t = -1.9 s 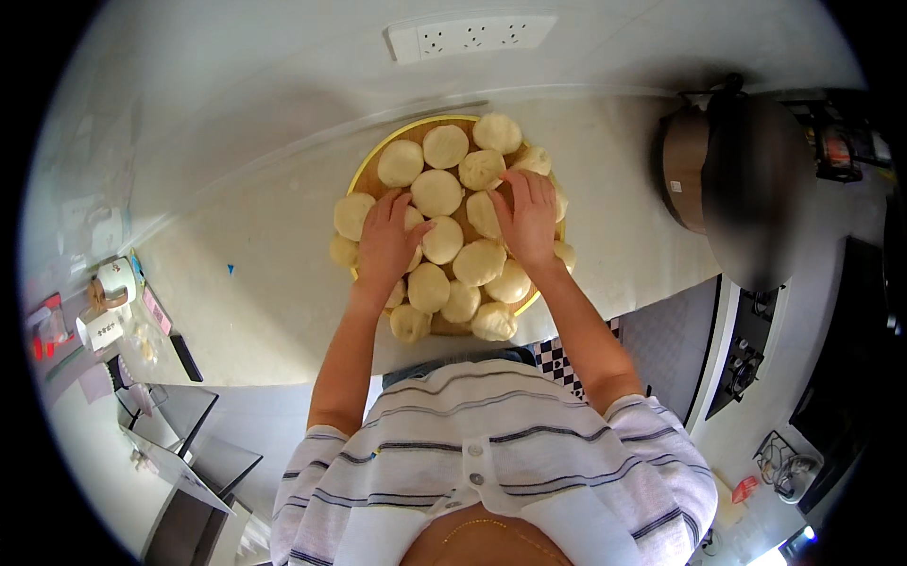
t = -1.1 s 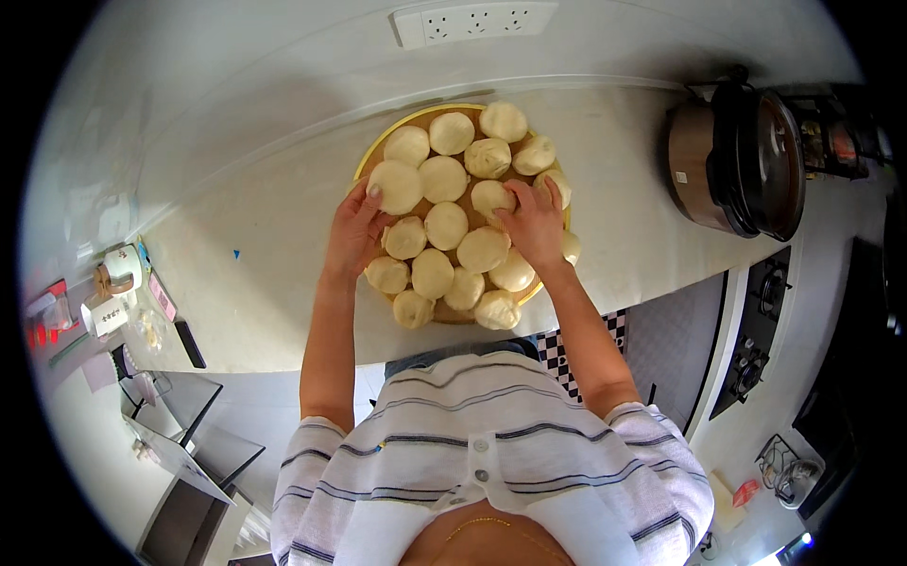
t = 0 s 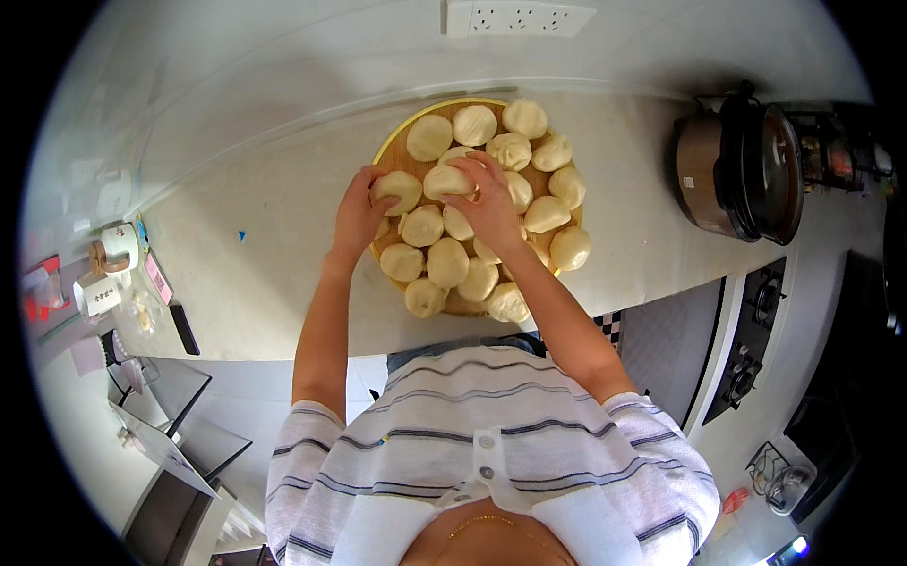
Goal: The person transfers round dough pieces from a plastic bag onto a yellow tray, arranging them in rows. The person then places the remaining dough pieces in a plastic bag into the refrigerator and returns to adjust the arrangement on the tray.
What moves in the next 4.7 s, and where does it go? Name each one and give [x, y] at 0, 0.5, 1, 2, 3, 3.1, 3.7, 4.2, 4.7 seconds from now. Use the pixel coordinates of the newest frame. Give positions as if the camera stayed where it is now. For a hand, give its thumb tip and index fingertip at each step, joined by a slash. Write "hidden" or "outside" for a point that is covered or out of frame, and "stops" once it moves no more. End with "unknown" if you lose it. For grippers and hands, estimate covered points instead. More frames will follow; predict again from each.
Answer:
round dough bun: [448, 183] [417, 185] [417, 185] [423, 189] [423, 189] [423, 189] [425, 188] [417, 189] [417, 189]
round dough bun: [395, 191] [387, 165] stops
left hand: [394, 199]/[386, 175] [389, 175]/[376, 146] [392, 176]/[384, 153] [382, 223]/[363, 198] [380, 216]/[369, 191] [393, 221]/[380, 193] [425, 207]/[422, 180] [464, 237]/[465, 207] [468, 220]/[450, 182]
right hand: [448, 199]/[455, 162] [423, 197]/[420, 164] [425, 192]/[426, 171] [486, 226]/[482, 213] [506, 193]/[518, 169] [507, 197]/[515, 174] [555, 200]/[562, 187] [500, 235]/[506, 216] [483, 266]/[500, 227]

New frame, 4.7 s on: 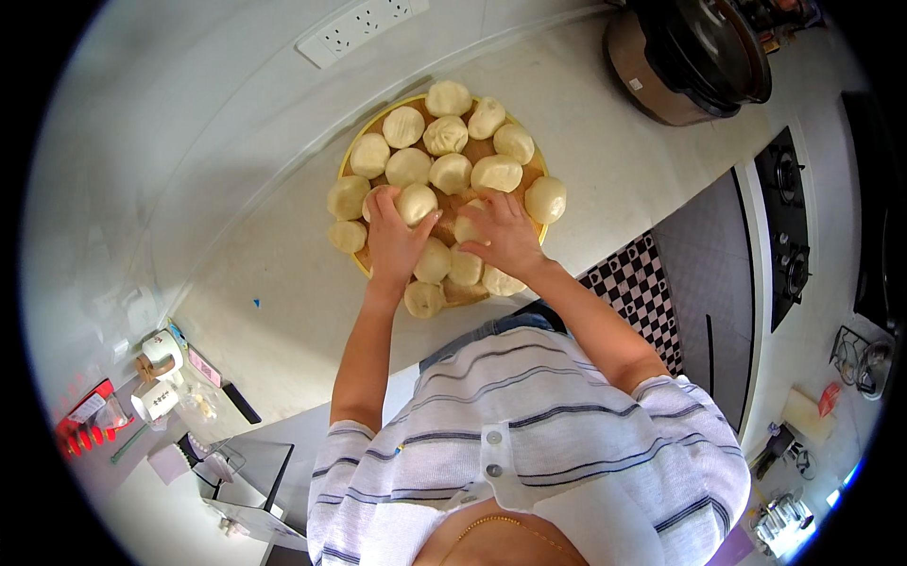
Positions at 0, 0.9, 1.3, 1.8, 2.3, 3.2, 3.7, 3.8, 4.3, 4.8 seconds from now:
round dough bun: [546, 200] [546, 200] [542, 199] [545, 194] [546, 181] stops
left hand: [432, 212]/[401, 185] [444, 205]/[414, 182] [463, 213]/[446, 181] [484, 238]/[492, 213] [527, 248]/[520, 216] [522, 235]/[516, 209] [509, 258]/[506, 224] [500, 265]/[495, 234] [495, 303]/[494, 279] [489, 303]/[488, 273]
right hand: [466, 249]/[467, 207] [464, 214]/[465, 188] [531, 196]/[555, 176] [544, 211]/[549, 175] [544, 192]/[545, 168] [537, 197]/[523, 162] [527, 238]/[529, 209] [510, 256]/[518, 227] [493, 257]/[516, 224] [508, 241]/[514, 218]

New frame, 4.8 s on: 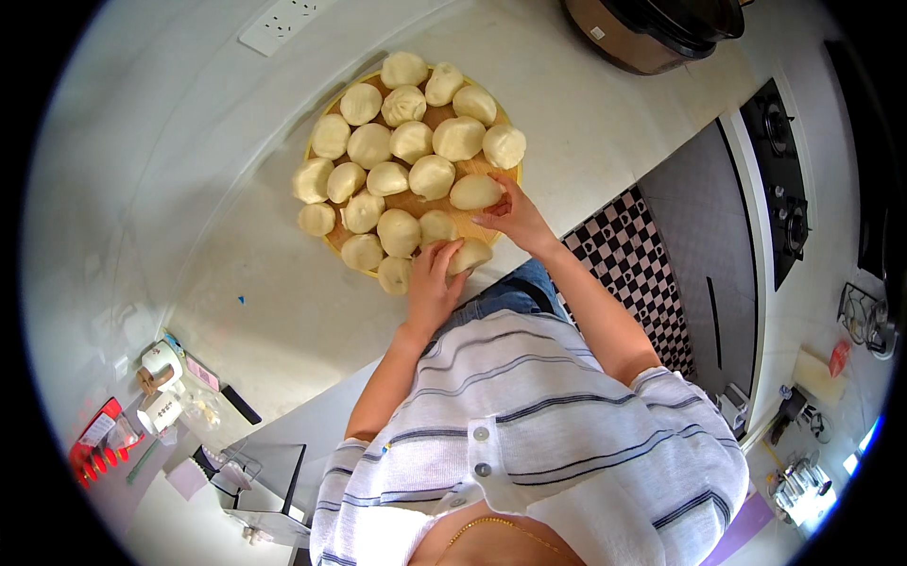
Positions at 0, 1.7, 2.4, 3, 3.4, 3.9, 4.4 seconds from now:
round dough bun: [469, 255] [487, 227] [480, 220] [488, 226] [485, 222] hidden hidden
round dough bun: [437, 228] [437, 228] [440, 232] [440, 210] stops
left hand: [466, 274]/[461, 242] [481, 243]/[476, 210] [450, 252]/[433, 214] [464, 227]/[431, 190] [442, 241]/[408, 205] [413, 246]/[396, 217] [405, 225]/[390, 206]
right hand: [478, 207]/[485, 183] [499, 230]/[490, 212] [483, 240]/[500, 199] [500, 243]/[498, 213] [490, 250]/[496, 203] [454, 232]/[447, 204] [452, 222]/[452, 199]

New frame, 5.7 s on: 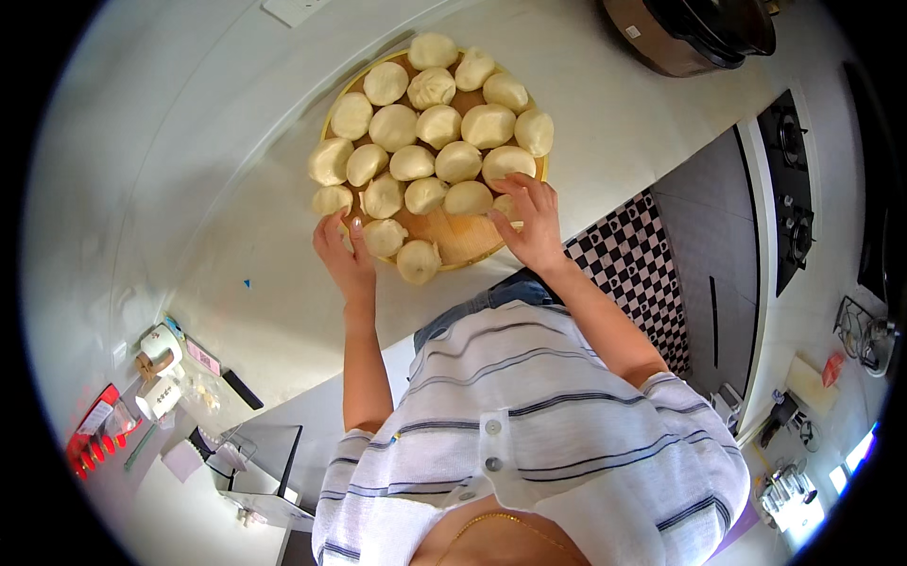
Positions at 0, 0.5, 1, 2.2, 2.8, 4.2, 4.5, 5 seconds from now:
round dough bun: [383, 238] [383, 243] [383, 236] [397, 230] [396, 238] [394, 223] stops
round dough bun: [417, 262] [418, 264] [436, 229] stops
left hand: [362, 223]/[348, 209] [379, 252]/[365, 234] [379, 249]/[366, 230] [382, 200]/[369, 200] [379, 213]/[370, 194] [385, 241]/[371, 223] [387, 245]/[369, 222] [363, 243]/[343, 226]
right hand: [493, 218]/[497, 188] [427, 274]/[427, 239] [441, 237]/[451, 218] [433, 218]/[422, 198] [429, 205]/[417, 183] [450, 246]/[442, 224] [457, 237]/[445, 216] [470, 232]/[463, 212]

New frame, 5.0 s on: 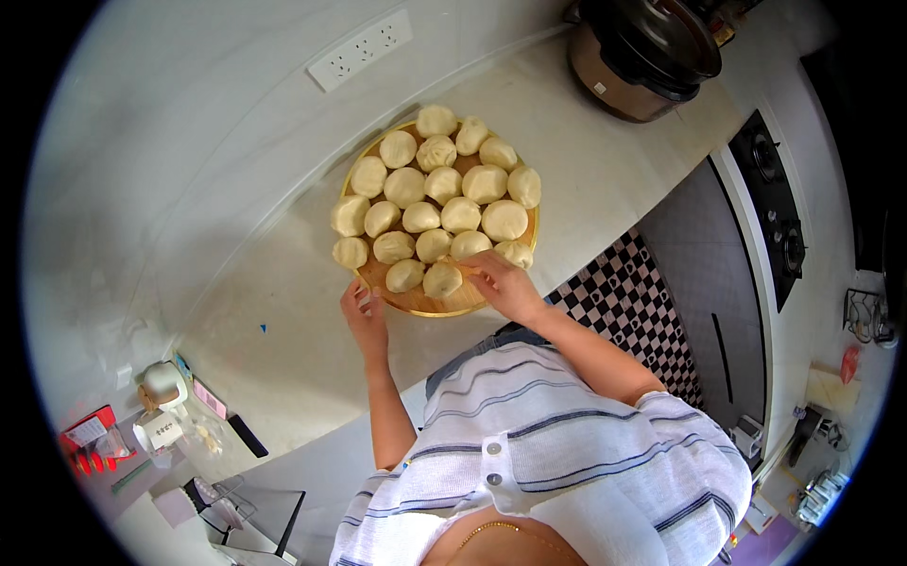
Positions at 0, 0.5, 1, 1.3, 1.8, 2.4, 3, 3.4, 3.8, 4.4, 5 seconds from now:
round dough bun: [350, 215] [349, 217] [318, 217] [442, 278] [479, 279] stops
round dough bun: [368, 177] [368, 177] [368, 177] [368, 177] [368, 177] [368, 177] [332, 181] [388, 307] [410, 304] stops
left hand: [376, 295]/[358, 279] [345, 220]/[328, 210] [310, 217]/[304, 214] [444, 287]/[424, 263] [479, 293]/[481, 269] [393, 220]/[382, 204] [334, 184]/[319, 171] [388, 322]/[372, 298] [414, 316]/[394, 298] [421, 317]/[399, 296] [370, 299]/[357, 288]
right hand: [474, 279]/[467, 261] [535, 235]/[526, 232] [528, 247]/[521, 243] [489, 296]/[487, 276] [488, 291]/[492, 289] [495, 306]/[496, 304] [495, 299]/[495, 296] [493, 300]/[493, 298] [495, 298]/[494, 296] [546, 223]/[542, 224] [537, 183]/[529, 147]

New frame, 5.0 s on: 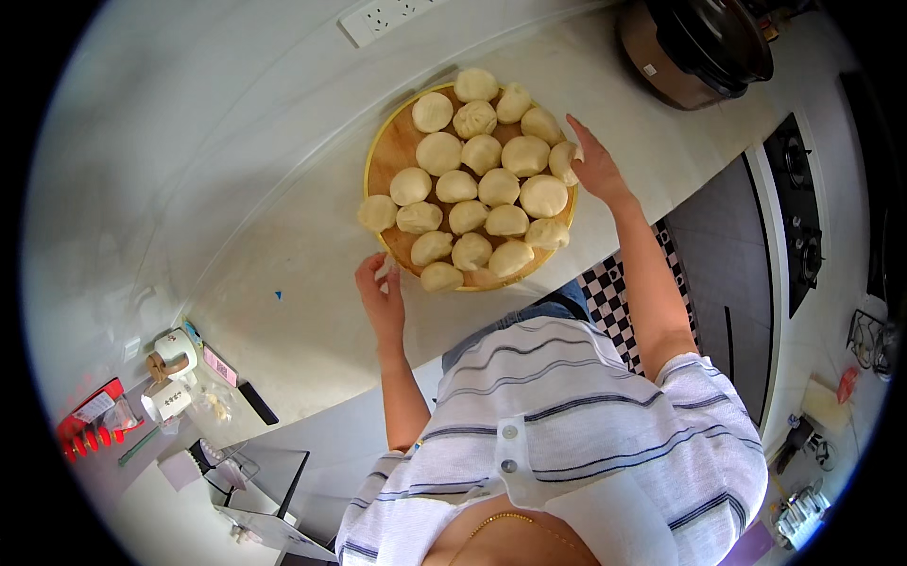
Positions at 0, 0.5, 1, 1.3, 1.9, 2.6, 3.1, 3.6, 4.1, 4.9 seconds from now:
round dough bun: [564, 163] [579, 173] [519, 107] [382, 151] [384, 159] [387, 155] [393, 167] [393, 170] [398, 166] hidden
round dough bun: [432, 112] [432, 112] [432, 112] [432, 112] [432, 112] [432, 119] [395, 132] [389, 143] [395, 141] [397, 141]
left hand: [395, 268]/[381, 256] [399, 211]/[394, 197] [389, 204]/[378, 184] [373, 201]/[361, 182] [379, 187]/[357, 165] [387, 169]/[369, 146] [395, 184]/[384, 154] [374, 161]/[370, 144] [383, 147]/[380, 131] [400, 147]/[386, 128]
right hand: [576, 159]/[570, 120] [589, 180]/[589, 155] [535, 120]/[545, 98] [395, 158]/[391, 132] [394, 167]/[382, 137] [443, 124]/[427, 101] [409, 139]/[399, 119] [413, 154]/[401, 135] [443, 161]/[434, 139] [437, 143]/[415, 119]

